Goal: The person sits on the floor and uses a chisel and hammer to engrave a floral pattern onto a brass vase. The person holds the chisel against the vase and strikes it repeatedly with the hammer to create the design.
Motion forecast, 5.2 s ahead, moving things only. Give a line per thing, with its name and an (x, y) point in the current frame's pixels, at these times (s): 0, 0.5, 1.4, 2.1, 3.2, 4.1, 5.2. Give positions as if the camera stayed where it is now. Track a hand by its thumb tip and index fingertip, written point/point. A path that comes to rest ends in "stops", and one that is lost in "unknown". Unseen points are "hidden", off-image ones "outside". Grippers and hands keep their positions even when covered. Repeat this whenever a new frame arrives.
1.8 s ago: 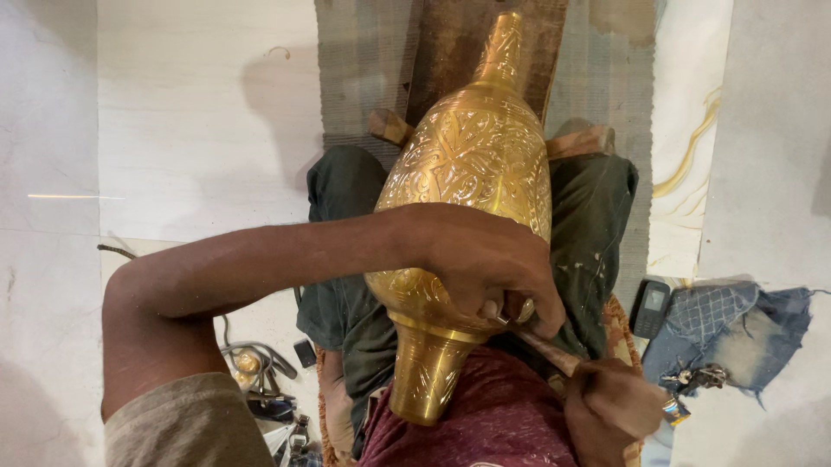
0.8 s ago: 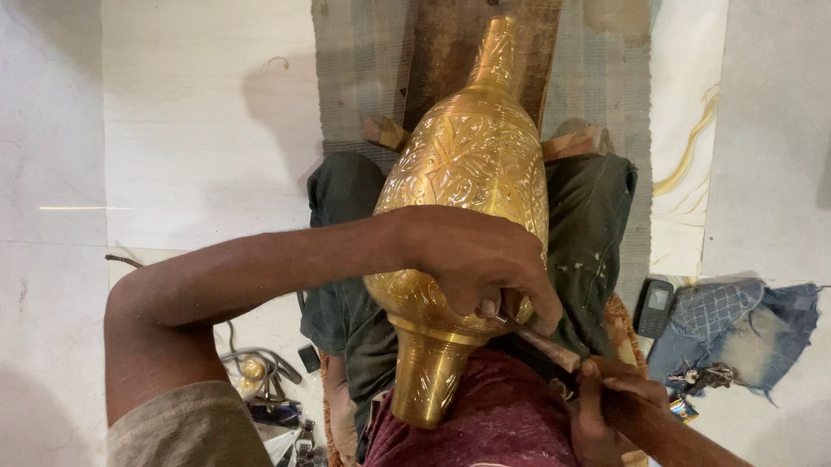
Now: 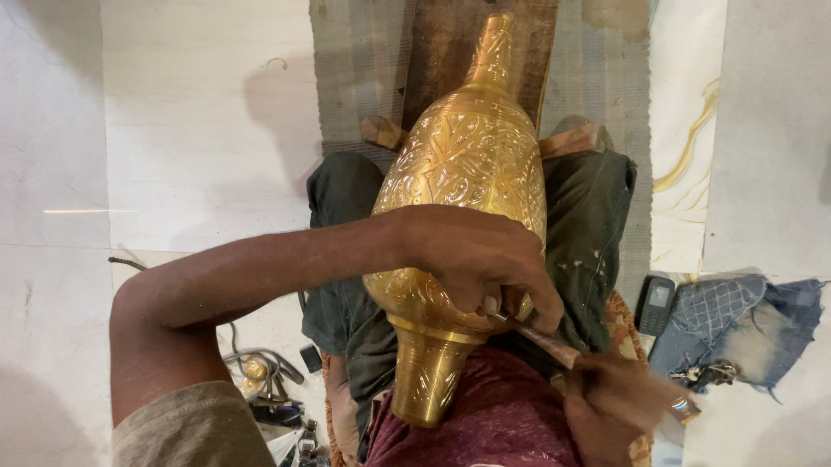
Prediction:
metal chisel: (540, 339) (539, 336) (539, 336) (537, 334) (538, 328) (545, 276) (539, 307)
wooden stick mallet: (636, 396) (605, 371) (608, 384) (607, 385) (599, 350) (619, 324) (705, 386)
left hand: (482, 305)/(543, 328) (477, 307)/(544, 325) (489, 305)/(549, 324) (478, 305)/(541, 321) (479, 298)/(551, 318) (498, 287)/(563, 265) (491, 296)/(552, 307)
right hand: (576, 361)/(589, 367) (570, 361)/(587, 366) (560, 365)/(571, 369) (570, 370)/(571, 368) (567, 365)/(578, 363) (550, 354)/(559, 352) (591, 352)/(616, 352)

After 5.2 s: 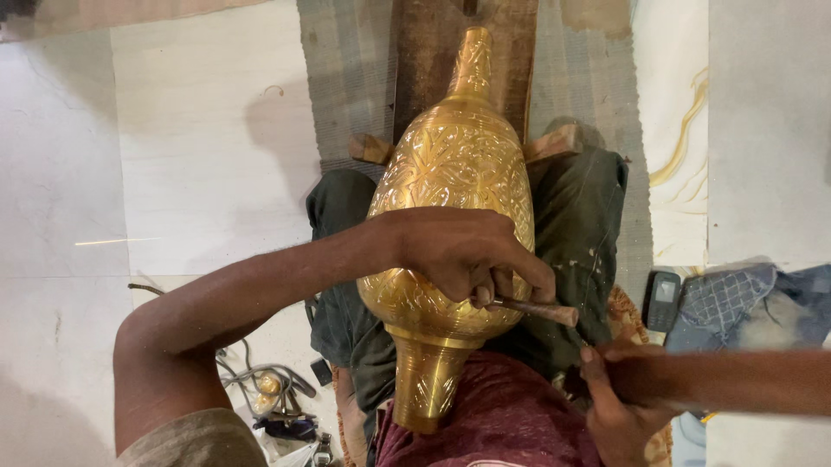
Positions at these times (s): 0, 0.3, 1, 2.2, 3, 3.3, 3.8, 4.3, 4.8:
wooden stick mallet: (714, 381) (706, 393) (703, 367) (706, 386) (638, 345) (596, 305) (591, 306) (698, 370) (706, 393)
left hand: (487, 300)/(547, 308) (488, 300)/(542, 304) (483, 295)/(554, 302) (477, 291)/(547, 299) (484, 290)/(542, 302) (482, 292)/(552, 295) (470, 283)/(543, 293) (493, 297)/(546, 303) (476, 290)/(544, 301)
right hand: (596, 352)/(622, 350) (592, 355)/(616, 353) (582, 351)/(600, 347) (589, 344)/(609, 350) (556, 350)/(560, 351) (559, 348)/(573, 333) (559, 343)/(576, 328) (568, 352)/(584, 352) (583, 345)/(607, 346)

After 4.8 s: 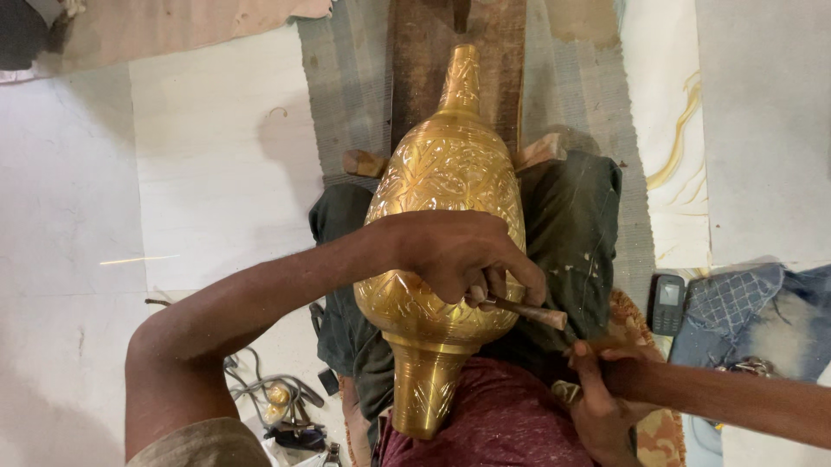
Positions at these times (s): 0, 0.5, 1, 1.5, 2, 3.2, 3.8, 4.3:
metal chisel: (526, 310) (527, 310) (522, 305) (519, 304) (524, 301) (527, 300) (534, 295) (538, 292)
wooden stick mallet: (714, 397) (616, 338) (609, 333) (585, 319) (663, 349) (665, 349) (614, 310) (665, 322)
left hand: (473, 296)/(539, 305) (476, 298)/(536, 302) (469, 289)/(524, 299) (466, 291)/(526, 298) (478, 292)/(534, 296) (484, 290)/(550, 292) (489, 290)/(547, 289) (490, 285)/(545, 287)
right hand: (586, 350)/(612, 350) (563, 354)/(574, 350) (575, 352)/(591, 352) (571, 366)/(582, 334) (567, 356)/(573, 359) (587, 349)/(600, 352) (584, 350)/(595, 345) (597, 343)/(606, 344)

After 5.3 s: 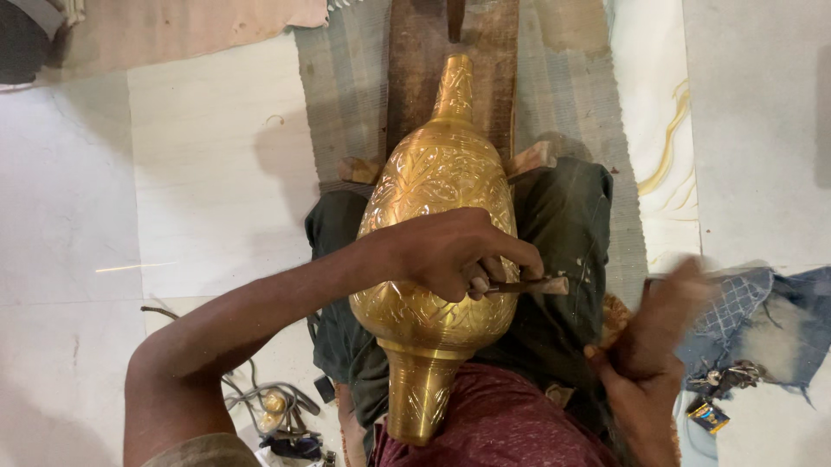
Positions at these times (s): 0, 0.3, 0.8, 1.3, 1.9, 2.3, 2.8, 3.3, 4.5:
metal chisel: (526, 287) (526, 287) (480, 232) (471, 261) (473, 263) (479, 264) (483, 268) (489, 269) (495, 274)
wooden stick mallet: (657, 320) (595, 317) (602, 302) (559, 254) (545, 251) (550, 245) (561, 265) (561, 274) (622, 266)
left hand: (469, 283)/(530, 276) (482, 288)/(541, 277) (475, 270)/(478, 214) (435, 285)/(465, 242) (434, 293)/(467, 247) (432, 302)/(470, 251) (427, 306)/(475, 257) (437, 306)/(491, 248) (433, 305)/(493, 259)
right hand: (598, 348)/(608, 355) (586, 367)/(593, 339) (545, 356)/(563, 336) (575, 326)/(595, 268) (626, 318)/(607, 242) (611, 317)/(600, 238) (614, 339)/(598, 266) (610, 348)/(606, 277) (600, 345)/(615, 296)

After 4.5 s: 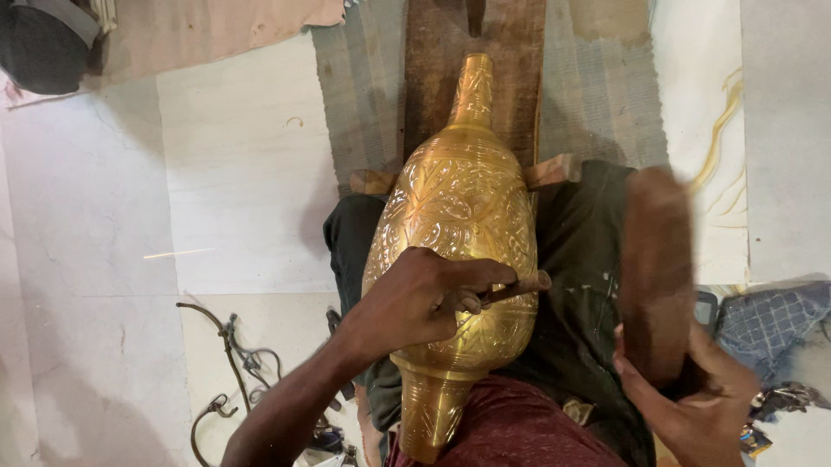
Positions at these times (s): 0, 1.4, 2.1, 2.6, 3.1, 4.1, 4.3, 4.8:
metal chisel: (513, 289) (516, 294) (511, 291) (509, 295) (505, 287) (502, 289) (494, 280) (496, 280)
wooden stick mallet: (654, 279) (620, 321) (625, 323) (625, 328) (621, 320) (674, 305) (738, 311) (618, 294)
left hand: (448, 319)/(511, 273) (448, 302)/(517, 278) (440, 300)/(506, 278) (437, 299)/(507, 277) (438, 309)/(497, 272) (434, 300)/(493, 272) (440, 296)/(487, 269) (439, 295)/(486, 268)
right hand: (626, 362)/(645, 311) (637, 391)/(657, 326) (652, 396)/(663, 337) (653, 391)/(663, 332) (657, 391)/(663, 333) (670, 354)/(690, 306) (661, 351)/(688, 314) (685, 368)/(685, 303)

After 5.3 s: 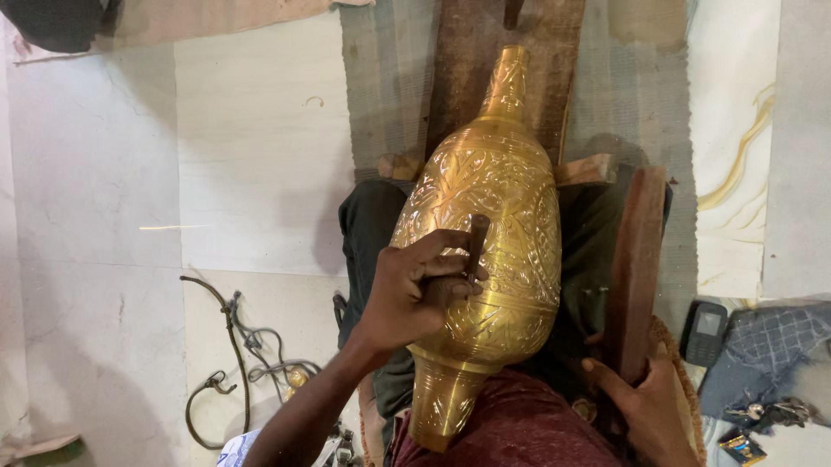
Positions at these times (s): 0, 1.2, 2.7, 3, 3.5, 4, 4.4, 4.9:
metal chisel: (475, 246) (487, 253) (510, 259) (514, 261) (518, 263) (524, 264) stops
wooden stick mallet: (632, 276) (517, 194) (590, 214) (603, 215) (589, 232) (659, 216) (644, 244) (693, 261)
left hand: (456, 284)/(473, 251) (452, 296)/(479, 239) (455, 287)/(501, 254) (458, 277)/(509, 247) (458, 285)/(513, 248) (459, 288)/(514, 249) (468, 289)/(517, 257) (472, 290)/(525, 244)
right hand: (590, 363)/(597, 348) (613, 284)/(622, 247) (618, 312)/(629, 285) (628, 320)/(632, 290) (652, 320)/(655, 300) (633, 309)/(644, 289) (650, 313)/(667, 316) (680, 335)/(686, 306)

